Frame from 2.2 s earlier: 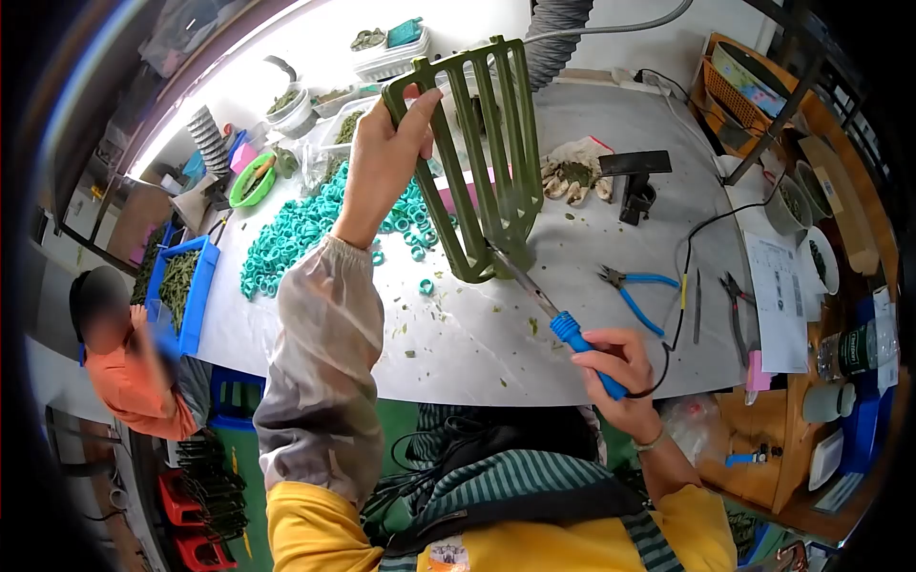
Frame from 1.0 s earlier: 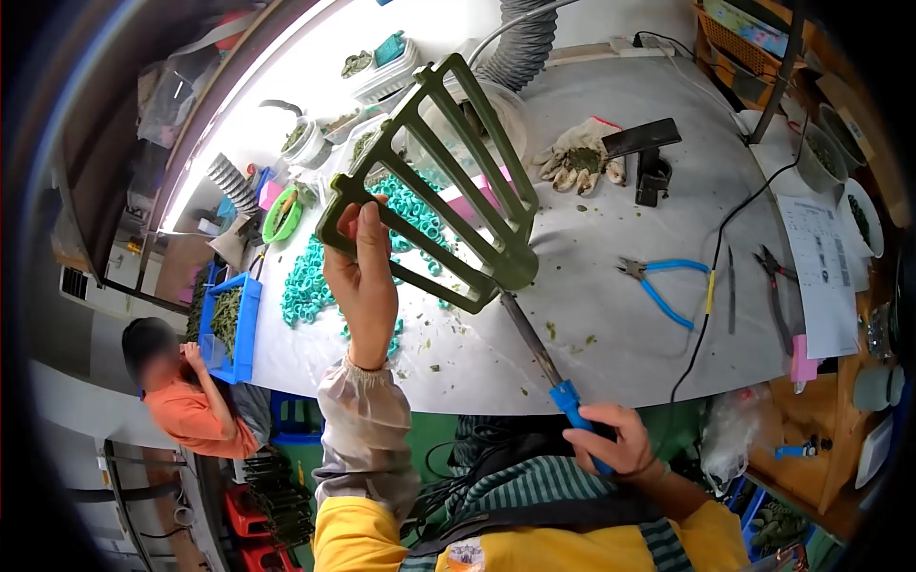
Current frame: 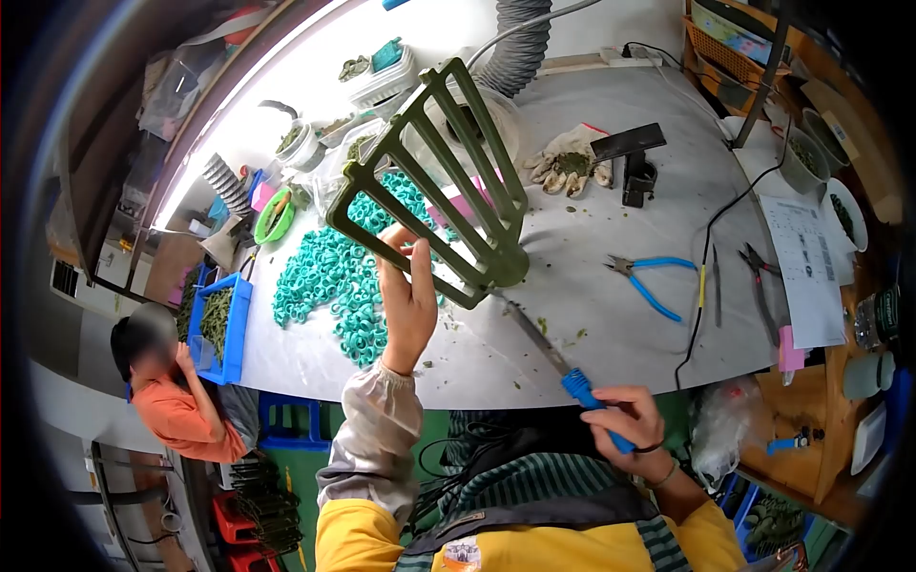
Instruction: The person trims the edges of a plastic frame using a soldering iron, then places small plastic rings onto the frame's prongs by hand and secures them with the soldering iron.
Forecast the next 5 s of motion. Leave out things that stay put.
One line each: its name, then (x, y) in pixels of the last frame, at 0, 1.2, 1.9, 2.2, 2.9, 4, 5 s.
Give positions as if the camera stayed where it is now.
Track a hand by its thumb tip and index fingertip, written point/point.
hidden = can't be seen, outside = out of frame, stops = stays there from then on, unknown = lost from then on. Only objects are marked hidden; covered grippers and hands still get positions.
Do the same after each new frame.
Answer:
olive green slotted plastic frame: (439, 186) (542, 306) stops
blue-handled soldering iron: (567, 372) (652, 206) (636, 209) (556, 240) (524, 242) (552, 258) (552, 241)
small teal plastic ring: hidden hidden (439, 231) (444, 242) (457, 239) stops
left hand: (421, 244)/(417, 229) (467, 273)/(488, 288) (438, 235)/(435, 228) (443, 246)/(449, 231) (451, 240)/(454, 225) (392, 243)/(400, 233) (473, 235)/(477, 217)
right hand: (593, 424)/(585, 414) (702, 233)/(691, 222) (696, 227)/(681, 219) (612, 229)/(601, 233) (569, 226)/(560, 233) (606, 238)/(596, 245) (602, 230)/(592, 236)

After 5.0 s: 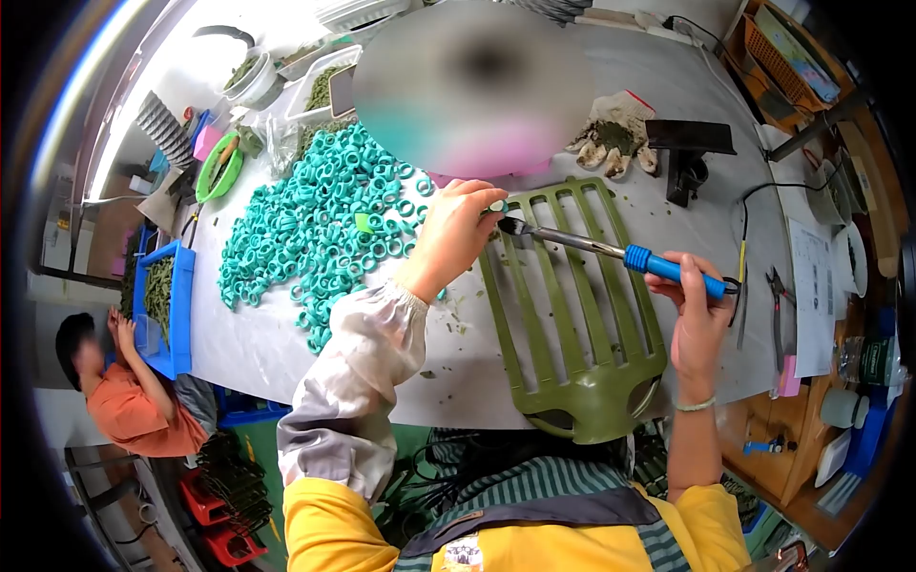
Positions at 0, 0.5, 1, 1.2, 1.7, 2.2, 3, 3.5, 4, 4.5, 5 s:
blue-handled soldering iron: (620, 253) (631, 266) (628, 278) (639, 277) (653, 256) (658, 259) (659, 276) (685, 275) (675, 249) (685, 261) (684, 275)
small teal plastic ring: hidden hidden hidden (402, 215) (524, 199) stops
small teal plastic ring: hidden hidden hidden hidden hidden hidden hidden (452, 182) (559, 192) stops
left hand: (498, 216)/(506, 193) (491, 208)/(497, 183) (396, 221)/(408, 207) (402, 221)/(407, 207) (525, 208)/(533, 186) (533, 209)/(539, 188) (410, 186)/(399, 186) (454, 194)/(460, 169) (560, 198)/(568, 176) (561, 193)/(564, 170) (413, 217)/(424, 198)
right hand: (691, 260)/(669, 257) (708, 267)/(686, 269) (711, 280)/(688, 280) (722, 284)/(698, 282) (722, 269)/(702, 265) (730, 264)/(709, 264) (738, 283)/(716, 281) (754, 290)/(732, 287) (737, 260)/(717, 258) (754, 273)/(737, 270) (757, 285)/(738, 280)

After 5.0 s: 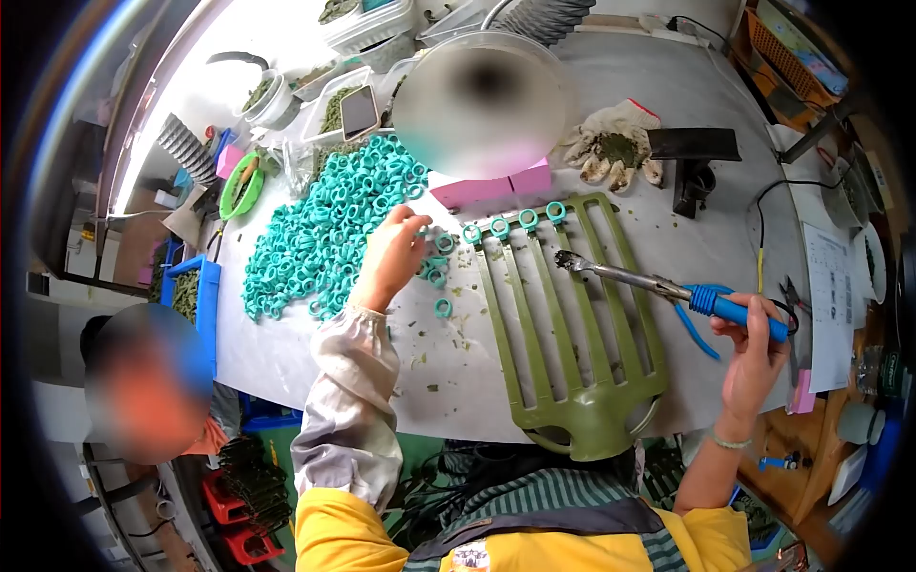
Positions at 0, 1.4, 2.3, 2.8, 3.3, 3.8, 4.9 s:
blue-handled soldering iron: (681, 293) (710, 286) (719, 289) (716, 260) (728, 285) (696, 298) (650, 305)
small teal plastic ring: (425, 230) (580, 204) stops
small teal plastic ring: hidden hidden (491, 212) (611, 201) stops
left hand: (419, 238)/(429, 220) (470, 200)/(471, 194) (495, 227)/(497, 205) (611, 208)/(620, 189) (560, 188)/(554, 170) (355, 343)/(314, 310) (397, 303)/(388, 300)
right hand: (758, 302)/(738, 297) (777, 298)/(761, 294) (786, 308)/(770, 301) (773, 277)/(755, 274) (794, 303)/(779, 299) (774, 309)/(754, 310) (739, 308)/(720, 307)

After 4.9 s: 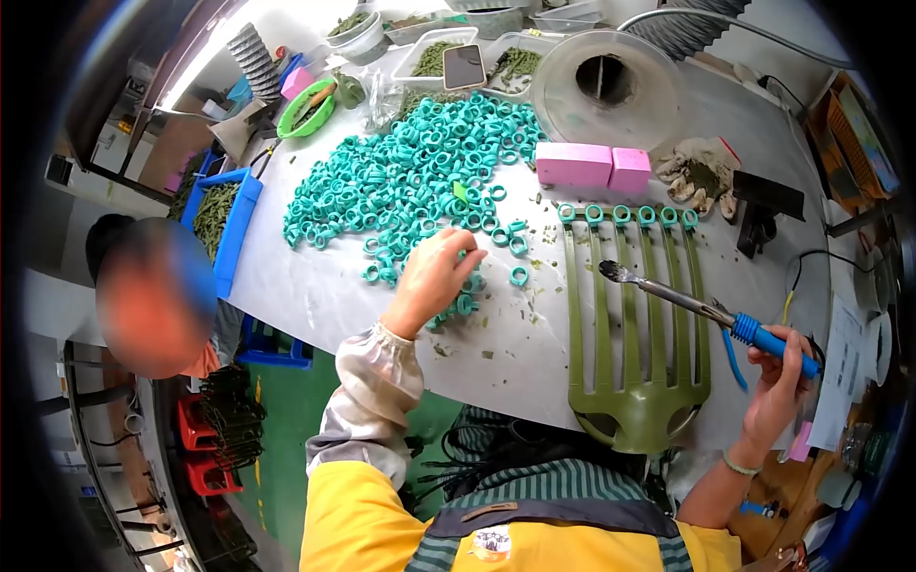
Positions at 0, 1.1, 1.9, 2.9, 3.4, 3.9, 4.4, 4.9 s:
blue-handled soldering iron: (724, 319) (699, 301) (696, 308) (702, 320) (708, 319) (713, 319) (708, 303) (711, 303)
small teal plastic ring: (465, 255) (541, 246) (563, 234) stops
small teal plastic ring: hidden hidden hidden (476, 290) (495, 247) (479, 255) (579, 238) (593, 238)
left hand: (481, 259)/(472, 253) (547, 259)/(557, 238) (526, 233)/(523, 201) (486, 303)/(475, 298) (510, 254)/(513, 248) (489, 266)/(494, 252) (582, 251)/(595, 228) (594, 246)/(608, 228)
right hand: (794, 337)/(778, 334) (766, 316)/(746, 312) (765, 317)/(747, 316) (775, 331)/(757, 328) unknown

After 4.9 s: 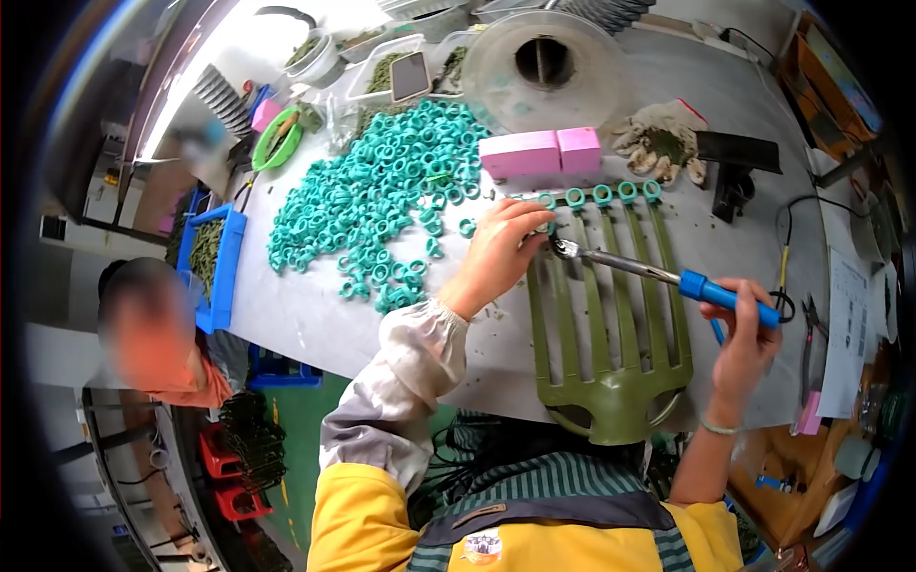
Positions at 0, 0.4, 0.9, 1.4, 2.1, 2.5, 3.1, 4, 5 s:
blue-handled soldering iron: (673, 279) (676, 296) (696, 282) (704, 280) (702, 302) (703, 303) (703, 303) (712, 264) (741, 305)
small teal plastic ring: hidden (437, 250) (558, 225) (577, 221) stops
small teal plastic ring: hidden hidden hidden hidden hidden hidden (442, 263) (606, 220) (599, 216)
left hand: (543, 235)/(554, 214) (428, 259)/(428, 248) (559, 237)/(569, 216) (573, 233)/(585, 211) (431, 259)/(435, 248) (450, 258)/(435, 265) (442, 272)/(434, 269) (602, 230)/(617, 210) (514, 249)/(520, 226)
right hand: (746, 286)/(727, 285) (754, 302)/(732, 301) (769, 294)/(748, 291) (773, 295)/(759, 291) (778, 315)/(761, 311) (783, 317)/(763, 312) (781, 316)/(761, 311) (774, 279)/(758, 275) (812, 324)/(794, 319)

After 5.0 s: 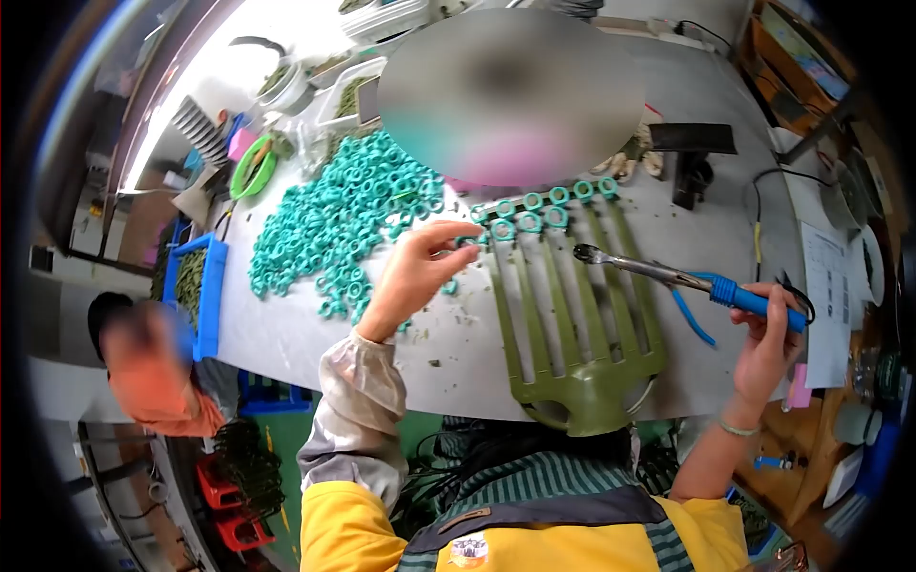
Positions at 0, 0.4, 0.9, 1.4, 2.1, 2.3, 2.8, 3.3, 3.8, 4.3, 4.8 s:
blue-handled soldering iron: (703, 285) (704, 259) (715, 272) (713, 289) (724, 257) (722, 251) (734, 288) (712, 292) (727, 297) (735, 282) (746, 293)
small teal plastic ring: (477, 239) (585, 211) (582, 210) (582, 210) (582, 210) (582, 210) (582, 210) (582, 210) (582, 210) hidden hidden
small teal plastic ring: hidden hidden hidden (390, 298) (615, 209) (617, 210) (609, 204) (609, 204) (609, 204) hidden hidden
small teal plastic ring: hidden hidden hidden hidden hidden hidden hidden (321, 266) (358, 245) (620, 226) (619, 226)
left hand: (473, 254)/(478, 232) (585, 222)/(595, 200) (576, 213)/(583, 188) (390, 307)/(393, 285) (618, 218)/(625, 197) (618, 218)/(629, 199) (338, 260)/(340, 231) (326, 266)/(316, 263) (362, 253)/(357, 236) (616, 239)/(628, 217) (604, 236)/(618, 204)
right hand: (778, 292)/(760, 291) (766, 272)/(750, 270) (784, 283)/(767, 282) (785, 297)/(765, 298) (780, 271)/(764, 269) (777, 264)/(762, 263) (800, 300)/(783, 300) (789, 299)/(769, 300) (798, 309)/(780, 308) (795, 296)/(780, 289) (810, 311)/(796, 304)

